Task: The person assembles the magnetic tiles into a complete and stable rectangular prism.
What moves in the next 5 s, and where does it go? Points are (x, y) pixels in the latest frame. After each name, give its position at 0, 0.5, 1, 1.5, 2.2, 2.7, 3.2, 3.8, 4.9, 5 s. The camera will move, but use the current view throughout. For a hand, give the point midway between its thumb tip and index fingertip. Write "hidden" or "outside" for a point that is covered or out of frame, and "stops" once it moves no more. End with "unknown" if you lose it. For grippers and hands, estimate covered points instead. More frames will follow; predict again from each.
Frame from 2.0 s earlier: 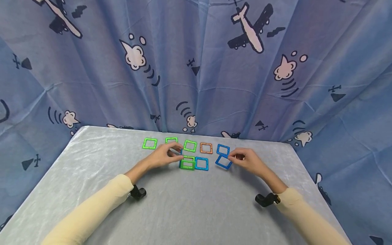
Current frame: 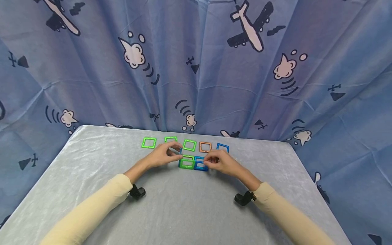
green and blue magnetic tile assembly: (191, 161) (191, 161) (191, 161) (191, 161) (192, 162) (192, 162) (190, 166) (188, 169) (182, 171) (182, 171)
blue square magnetic tile: (202, 165) (201, 165) (201, 165) (202, 166) (202, 166) (201, 167) (197, 175) (189, 179) (176, 180) (174, 180)
right hand: (210, 164) (211, 163) (211, 163) (217, 156) (215, 159) (213, 162) (213, 170) (211, 180) (199, 188) (198, 188)

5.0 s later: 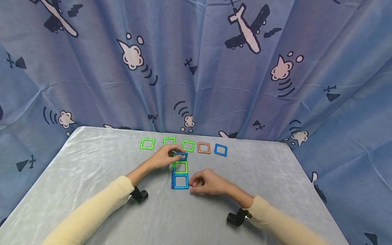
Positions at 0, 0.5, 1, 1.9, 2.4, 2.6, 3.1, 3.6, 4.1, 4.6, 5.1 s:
right hand: (196, 189) (192, 189) (197, 184) (233, 159) (232, 155) (231, 153) (229, 152) (229, 155) (230, 155) (230, 153) (229, 150)

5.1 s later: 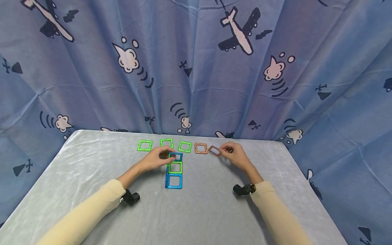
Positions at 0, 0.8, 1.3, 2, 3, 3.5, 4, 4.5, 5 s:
two-sided blue and orange square magnetic tile: (214, 150) (211, 156) (208, 160) (202, 164) (199, 164) (195, 164) (191, 164) (187, 164) (185, 164)
right hand: (225, 150) (222, 153) (219, 156) (213, 161) (213, 163) (208, 163) (204, 163) (199, 164) (194, 165)

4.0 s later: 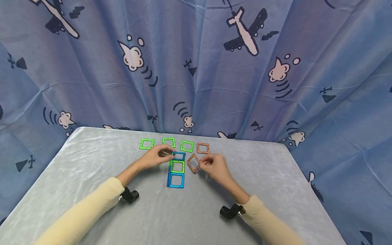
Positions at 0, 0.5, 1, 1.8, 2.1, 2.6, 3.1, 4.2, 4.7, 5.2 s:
two-sided blue and orange square magnetic tile: (194, 163) (190, 164) (188, 164) stops
right hand: (207, 163) (202, 164) (196, 165) (192, 164) (192, 163) (198, 160) (209, 153) (211, 152) stops

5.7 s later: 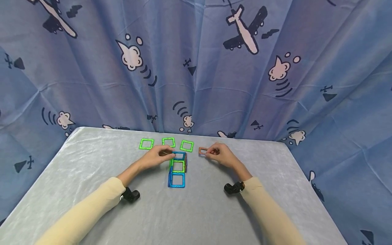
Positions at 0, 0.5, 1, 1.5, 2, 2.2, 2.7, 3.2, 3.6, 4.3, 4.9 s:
two-sided orange and blue square magnetic tile: (205, 152) (204, 156) (204, 161) (202, 165) (203, 168) (202, 169) (196, 175) (193, 175) (192, 175) stops
right hand: (213, 155) (213, 155) (214, 157) (214, 163) (214, 166) (214, 167) (208, 174) (204, 174) (202, 175) (201, 175) (198, 176)

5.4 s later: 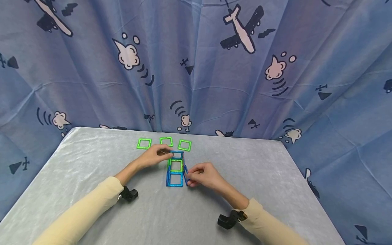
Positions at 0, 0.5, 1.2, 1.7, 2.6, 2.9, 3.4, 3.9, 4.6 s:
blue square magnetic tile: (167, 178) (167, 178) (167, 178) (168, 178) (171, 179) (174, 181) (185, 179) (191, 177) (191, 176)
two-sided blue and orange square magnetic tile: (183, 161) (183, 161) (183, 161) (184, 161) (182, 160) (181, 159) (178, 159) (175, 162) (174, 163)
two-sided orange and blue square magnetic tile: (186, 176) (185, 175) (184, 176) (184, 176) (186, 173) (189, 171) (191, 166) (189, 162) (189, 162)
right hand: (193, 176) (193, 176) (190, 176) (190, 179) (194, 179) (198, 175) (203, 166) (202, 160) (202, 159)

